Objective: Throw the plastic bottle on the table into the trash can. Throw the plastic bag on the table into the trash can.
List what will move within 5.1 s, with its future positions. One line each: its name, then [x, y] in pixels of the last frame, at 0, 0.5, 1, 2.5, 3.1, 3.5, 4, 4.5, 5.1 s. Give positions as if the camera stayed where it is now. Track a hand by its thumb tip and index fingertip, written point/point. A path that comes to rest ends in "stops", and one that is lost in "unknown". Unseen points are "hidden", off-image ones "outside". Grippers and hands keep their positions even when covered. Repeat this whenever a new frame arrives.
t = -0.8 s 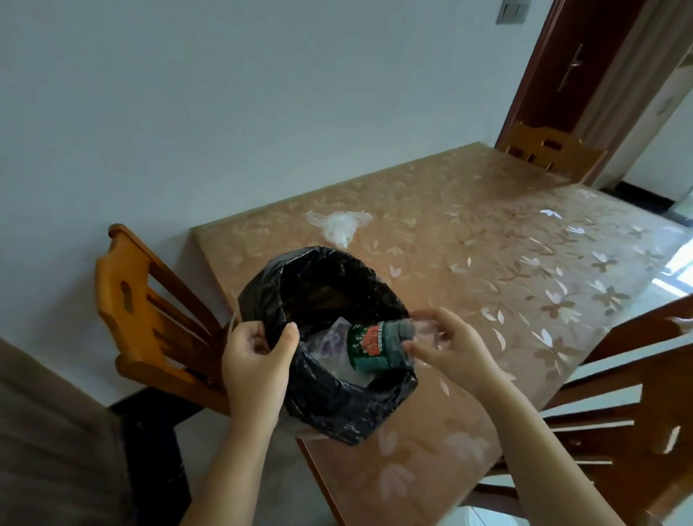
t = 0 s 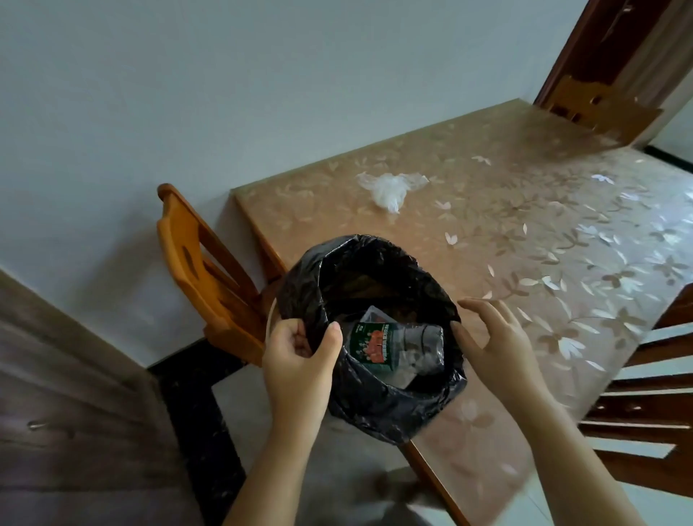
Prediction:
trash can with black liner: [368, 338] [333, 276] [315, 176] [306, 121] [309, 157] [314, 180] [309, 184] [321, 204] [406, 341]
plastic bottle with green label: [384, 346] [347, 282] [327, 182] [315, 126] [319, 162] [323, 186] [316, 190] [328, 213] [409, 356]
crumpled translucent plastic bag: [391, 190] [391, 190] [391, 190] [385, 197] [407, 179] [362, 148] [307, 154] [322, 174] [422, 294]
left hand: [333, 323]/[322, 337] [304, 261]/[295, 275] [293, 164]/[286, 172] [288, 111]/[285, 115] [289, 140]/[280, 146] [289, 158]/[281, 163] [284, 161]/[276, 164] [297, 182]/[286, 188] [385, 292]/[373, 293]
right hand: [452, 323]/[454, 303] [429, 279]/[431, 266] [403, 203]/[403, 195] [392, 195]/[393, 194] [418, 176]/[418, 175] [376, 144]/[375, 138] [352, 169]/[348, 163] [407, 249]/[412, 239] [517, 426]/[532, 412]

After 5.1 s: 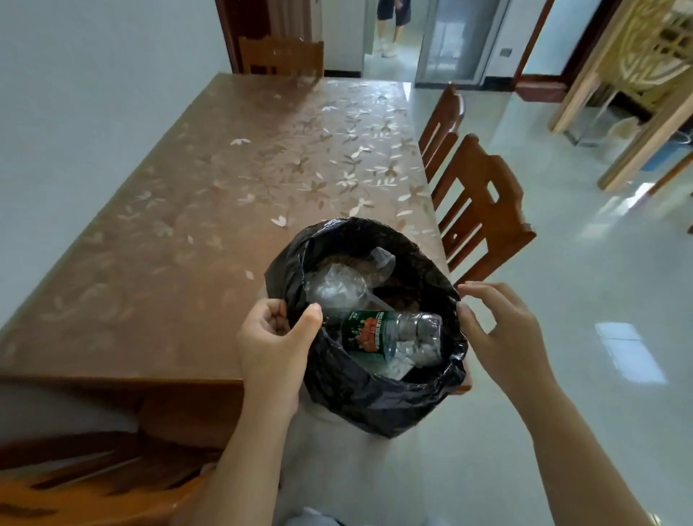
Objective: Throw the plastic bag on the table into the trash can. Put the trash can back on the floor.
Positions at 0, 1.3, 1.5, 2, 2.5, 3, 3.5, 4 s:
trash can with black liner: [366, 325] [672, 258] [642, 214] [578, 210] [539, 236] [506, 302] [490, 328] [492, 328]
plastic bottle with green label: [378, 333] [685, 264] [657, 221] [586, 211] [543, 235] [509, 301] [493, 325] [492, 327]
crumpled translucent plastic bag: [344, 282] [669, 235] [642, 196] [567, 197] [523, 230] [494, 302] [476, 326] [477, 327]
left hand: [319, 307]/[304, 317] [658, 240]/[633, 246] [633, 211]/[619, 215] [566, 209]/[563, 211] [540, 247]/[538, 251] [513, 318]/[518, 320] [499, 352]/[499, 350] [504, 350]/[498, 357]
right hand: [457, 305]/[455, 289] outside outside [609, 188]/[601, 188] [568, 222]/[559, 220] [530, 284]/[523, 283] [516, 314]/[508, 313] [516, 317]/[507, 317]

